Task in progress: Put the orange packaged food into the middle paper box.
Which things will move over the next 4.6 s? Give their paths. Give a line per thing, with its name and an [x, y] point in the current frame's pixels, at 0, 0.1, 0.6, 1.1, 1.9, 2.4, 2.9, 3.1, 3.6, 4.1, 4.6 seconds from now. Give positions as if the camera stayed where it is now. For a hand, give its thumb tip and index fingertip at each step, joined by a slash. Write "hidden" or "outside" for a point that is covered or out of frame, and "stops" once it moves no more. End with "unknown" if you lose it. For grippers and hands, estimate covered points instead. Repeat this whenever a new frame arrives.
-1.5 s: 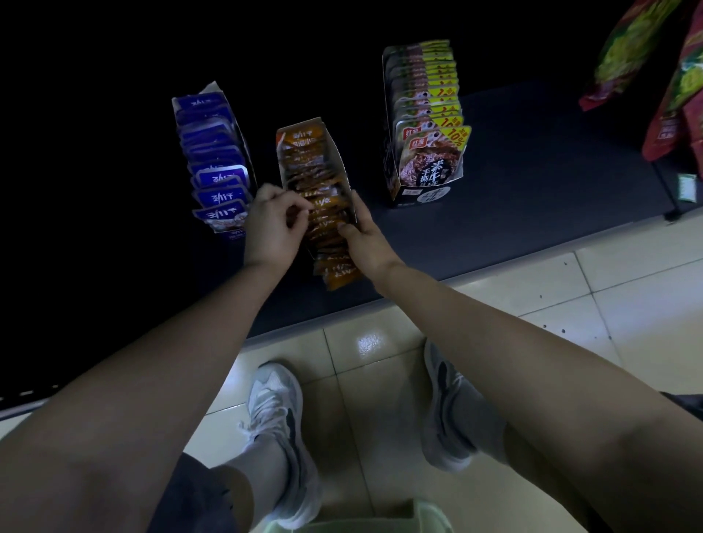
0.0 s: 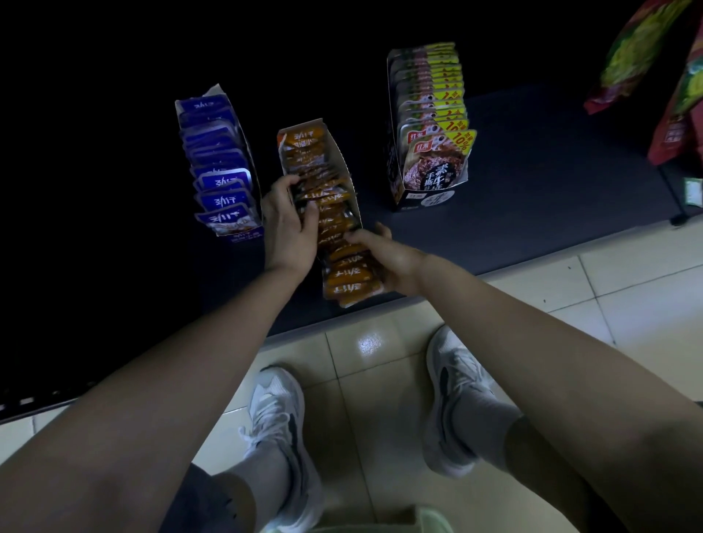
bunch of orange snack packets: [348, 269] [349, 256] [334, 247] [343, 273] stops
left hand: [309, 204]/[294, 179] [300, 209]/[285, 184] [303, 212]/[308, 210] [288, 221]/[325, 226] [310, 197]/[292, 177] [299, 193]/[302, 191] [305, 201]/[309, 196] [305, 199]/[297, 187] [303, 198]/[291, 171] [311, 202]/[294, 169] [309, 199]/[275, 165]
right hand: [344, 234]/[375, 224] [347, 230]/[372, 221] [342, 215]/[353, 225] [374, 206]/[369, 213] [352, 183]/[344, 172] [334, 178]/[334, 178] [337, 181]/[332, 179] [339, 173]/[335, 177] [348, 175]/[338, 168] [348, 181]/[336, 157] [346, 188]/[351, 151]

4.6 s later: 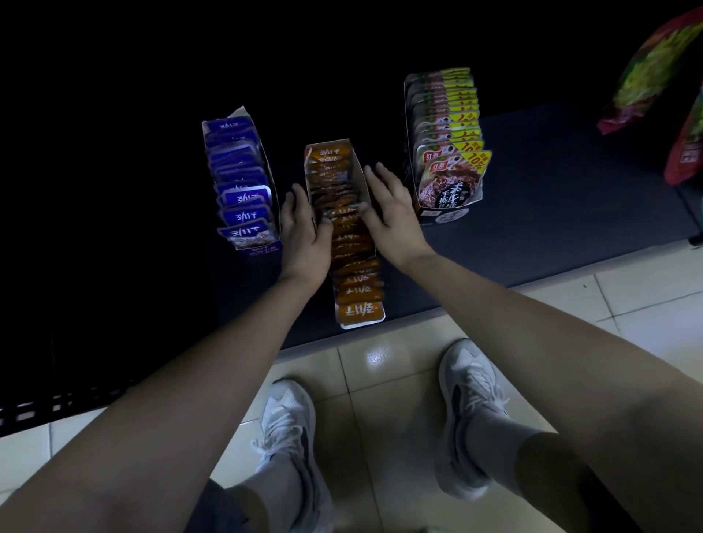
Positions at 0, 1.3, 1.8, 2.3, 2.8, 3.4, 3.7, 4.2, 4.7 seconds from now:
paper box of orange snack packets: [338, 202] [334, 199] [333, 198] [332, 197] [335, 196] [328, 191] [308, 166] stops
bunch of orange snack packets: [358, 288] [356, 282] [353, 276] [349, 261] [349, 260] [344, 257] [321, 231] stops
left hand: [327, 215]/[295, 182] [330, 234]/[321, 242] [341, 250]/[338, 257] [343, 247]/[344, 256] [335, 247]/[334, 245] [327, 239]/[332, 238] [301, 220]/[310, 223] [292, 236]/[321, 248] [424, 222]/[398, 198]
right hand: [363, 205]/[369, 170] [359, 241]/[378, 227] [348, 254]/[363, 233] [357, 241]/[368, 239] [357, 241]/[361, 258] [346, 240]/[359, 227] [324, 215]/[337, 204] [347, 201]/[334, 220] [485, 193]/[494, 183]

